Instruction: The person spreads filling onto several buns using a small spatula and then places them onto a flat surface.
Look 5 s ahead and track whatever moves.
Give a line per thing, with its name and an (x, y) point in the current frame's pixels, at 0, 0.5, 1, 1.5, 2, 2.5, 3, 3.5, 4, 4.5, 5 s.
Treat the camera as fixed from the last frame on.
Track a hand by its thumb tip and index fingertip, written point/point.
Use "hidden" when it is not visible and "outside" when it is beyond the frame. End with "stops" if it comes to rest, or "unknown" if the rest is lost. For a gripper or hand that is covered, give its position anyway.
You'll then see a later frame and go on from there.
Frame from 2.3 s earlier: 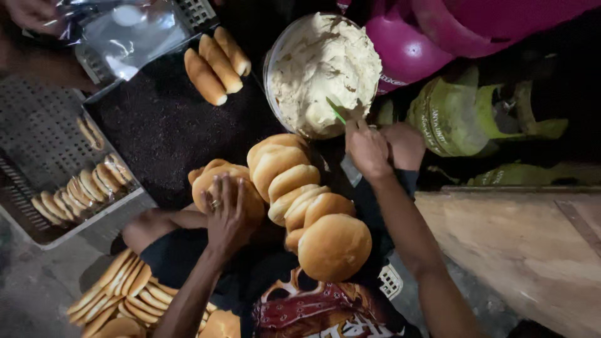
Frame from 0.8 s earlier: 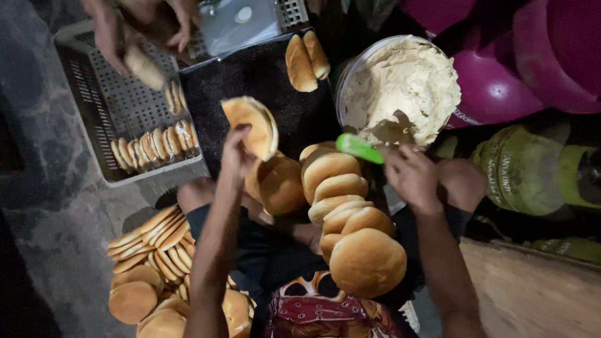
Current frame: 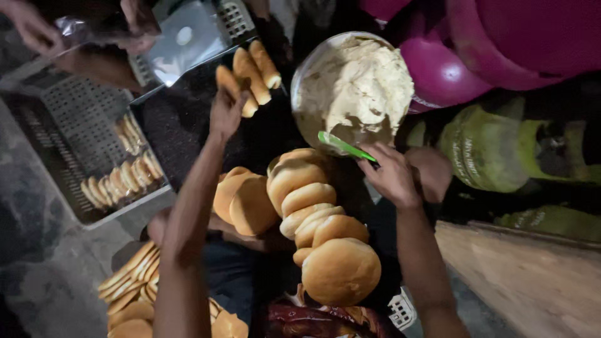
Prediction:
small green spatula: (346, 146) (371, 137) (357, 151) (276, 192) (332, 152) (339, 153) (383, 132) (363, 147) (266, 197) (306, 158) (348, 140)
round golden bun: (235, 91) (107, 60) (107, 60) (107, 60) (107, 60) hidden hidden hidden hidden hidden hidden
round golden bun: (255, 205) (240, 194) (241, 198) (244, 188) (202, 138) (225, 115) (229, 83) (229, 83) (229, 83) hidden hidden
round golden bun: hidden hidden hidden (225, 203) (225, 203) (225, 203) (233, 193) (216, 190) (223, 197) (188, 163) (219, 129)
left hand: (247, 93)/(235, 88) (273, 217)/(266, 184) (249, 209)/(234, 181) (233, 173)/(256, 168) (209, 141)/(197, 127) (236, 116)/(220, 104) (253, 194)/(211, 168) (234, 176)/(229, 164) (222, 165)/(241, 164) (200, 156)/(207, 144) (238, 133)/(238, 125)
right hand: (359, 158)/(359, 144) (381, 150)/(384, 156) (369, 165)/(369, 169) (309, 189)/(288, 179) (351, 168)/(341, 151) (353, 166)/(350, 149) (398, 155)/(401, 157) (365, 160)/(371, 158) (295, 195)/(277, 182) (335, 165)/(329, 149) (352, 151)/(354, 140)

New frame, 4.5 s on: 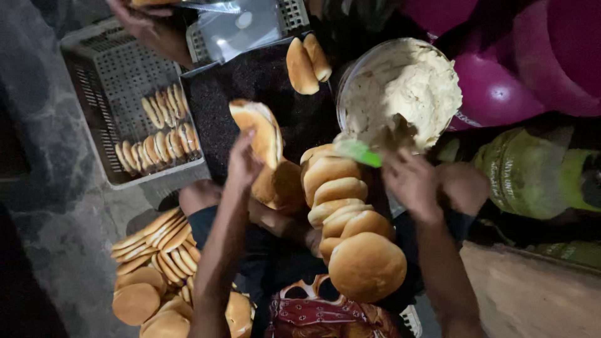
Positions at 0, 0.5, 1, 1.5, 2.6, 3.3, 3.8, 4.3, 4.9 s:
small green spatula: (358, 153) (401, 144) (411, 137) (410, 138) (329, 162) (378, 149) (398, 150) (391, 156) (423, 146)
round golden bun: (258, 132) (273, 114) (287, 71) stops
round golden bun: (278, 186) (278, 186) (278, 186) (281, 179) (288, 155) (275, 119) (268, 83) (258, 72) (258, 72)
round golden bun: hidden hidden hidden hidden hidden (278, 177) (278, 177) (284, 174) (260, 158)
left hand: (255, 134)/(262, 125) (283, 124)/(283, 116) (285, 139)/(278, 116) (291, 199)/(291, 175) (288, 158)/(299, 147) (283, 119)/(292, 104) (279, 90)/(257, 75) (307, 181)/(291, 156) (268, 154)/(263, 145)
right hand: (385, 165)/(383, 148) (404, 155)/(408, 145) (421, 158)/(425, 151) (413, 145)/(419, 149) (352, 171)/(346, 153) (392, 163)/(389, 146) (398, 159)/(401, 144) (397, 166)/(399, 172) (422, 163)/(420, 171)

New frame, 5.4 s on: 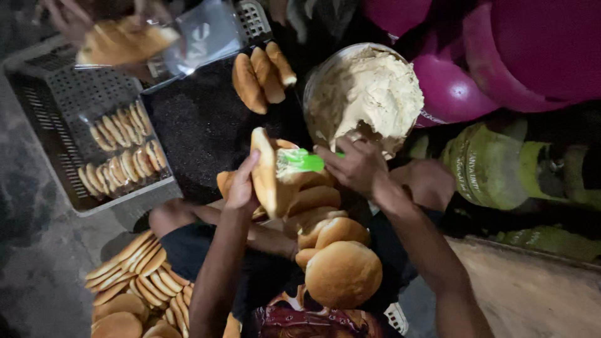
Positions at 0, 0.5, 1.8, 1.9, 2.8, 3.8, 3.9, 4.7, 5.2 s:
small green spatula: (304, 161) (298, 172) (371, 157) (369, 168) (317, 153) (319, 145) (358, 143) (375, 147) (382, 160)
round golden bun: (267, 172) (247, 160) (242, 80) (242, 80) (242, 80) (242, 80) (242, 80) hidden hidden
round golden bun: (231, 185) (231, 185) (231, 185) (269, 177) (264, 167) (221, 140) (210, 123) (256, 74) (207, 30)
round golden bun: (344, 274) (344, 274) (344, 274) (344, 274) (344, 274) (344, 274) (344, 274) (344, 274) (350, 255)
left hand: (256, 150)/(281, 146) (255, 157)/(259, 149) (261, 154)/(239, 132) (269, 180)/(240, 155) (237, 146)/(269, 142) (232, 132)/(240, 125) (232, 124)/(224, 111) (270, 88)/(244, 71) (360, 262)/(359, 233)
right hand: (328, 165)/(318, 149) (331, 176)/(309, 160) (384, 172)/(386, 170) (379, 181)/(381, 180) (340, 159)/(334, 144) (336, 166)/(331, 146) (366, 156)/(360, 139) (374, 154)/(375, 142) (397, 174)/(398, 177)

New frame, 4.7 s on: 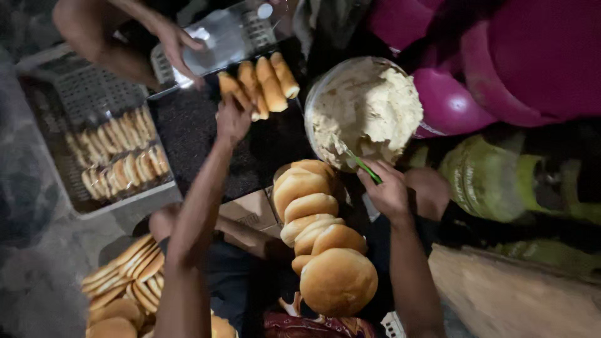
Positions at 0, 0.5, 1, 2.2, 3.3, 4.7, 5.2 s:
small green spatula: (361, 164) (370, 174) (376, 157) (291, 191) (372, 159) (309, 184) (287, 184)
round golden bun: (237, 96) (167, 77) (167, 77) (167, 77) hidden hidden hidden
round golden bun: (338, 282) (338, 278) (324, 266) (226, 193) (240, 95) (82, 135) (82, 135)
round golden bun: hidden hidden (343, 281) (343, 281) (343, 281) (275, 210) (239, 192)
left hand: (256, 104)/(229, 87) (347, 283)/(345, 253) (342, 289)/(310, 227) (243, 176)/(248, 166) (276, 112)/(257, 97) (250, 171)/(289, 172) (251, 181)/(259, 169)
right hand: (360, 172)/(360, 160) (385, 189)/(386, 191) (385, 174)/(384, 175) (330, 196)/(304, 179) (379, 172)/(382, 163) (338, 193)/(327, 174) (311, 191)/(300, 174)

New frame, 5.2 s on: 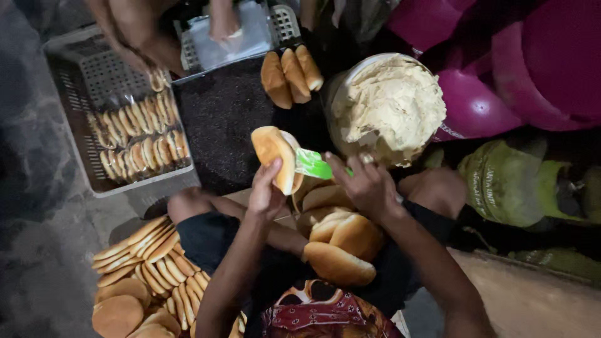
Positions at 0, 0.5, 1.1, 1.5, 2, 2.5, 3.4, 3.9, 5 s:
small green spatula: (314, 165) (372, 162) (383, 159) (367, 151) (361, 141) (338, 172) (351, 155) (370, 155) (357, 144)
round golden bun: (277, 159) (265, 128) (271, 81) (199, 19) (199, 19) (199, 19) hidden hidden hidden
round golden bun: (339, 264) (339, 264) (339, 264) (354, 255) (348, 238) (294, 183) (252, 143) (262, 124) (268, 84)
round golden bun: (357, 238) (357, 238) (357, 238) (357, 238) (357, 238) (357, 238) (357, 238) (357, 238) (339, 222)
left hand: (276, 162)/(284, 152) (272, 129)/(268, 105) (273, 96)/(262, 103) (330, 284)/(325, 236) (361, 280)/(346, 221) (262, 171)/(290, 165) (254, 138)/(259, 129) (278, 123)/(273, 115) (347, 241)/(360, 207)
right hand: (337, 175)/(329, 156) (383, 176)/(383, 159) (382, 170)/(385, 159) (381, 170)/(381, 164) (368, 158)/(369, 156) (358, 182)/(354, 169) (374, 174)/(364, 153) (383, 172)/(381, 153) (368, 159)/(369, 158)

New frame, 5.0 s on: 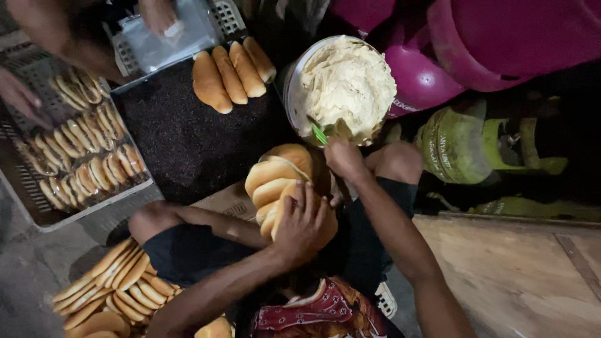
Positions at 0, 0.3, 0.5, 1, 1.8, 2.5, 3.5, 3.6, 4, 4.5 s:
small green spatula: (319, 134) (326, 138) (299, 162) (278, 165) (329, 140) (333, 138) (307, 154) (293, 165) (279, 176) (291, 169)
round golden bun: (306, 218) (274, 189) (260, 178) (239, 165) (227, 126) (212, 93) (212, 93) (212, 93) (212, 93) hidden
round golden bun: hidden (307, 240) (307, 240) (307, 240) (307, 240) (303, 227) (244, 178) (257, 184) (248, 175) (208, 151)
left hand: (322, 233)/(329, 197) (293, 203)/(295, 179) (222, 162)/(264, 159) (240, 165)/(248, 155) (242, 121)/(237, 108) (323, 228)/(311, 201) (257, 173)/(249, 162) (219, 160)/(257, 155) (236, 155)/(252, 156) (217, 155)/(218, 142)
right hand: (332, 147)/(333, 146) (334, 153)/(336, 149) (319, 170)/(312, 159) (302, 170)/(289, 153) (342, 152)/(336, 131) (345, 157)/(346, 148) (316, 163)/(314, 155) (305, 172)/(298, 161) (305, 179)/(290, 167) (321, 176)/(304, 163)

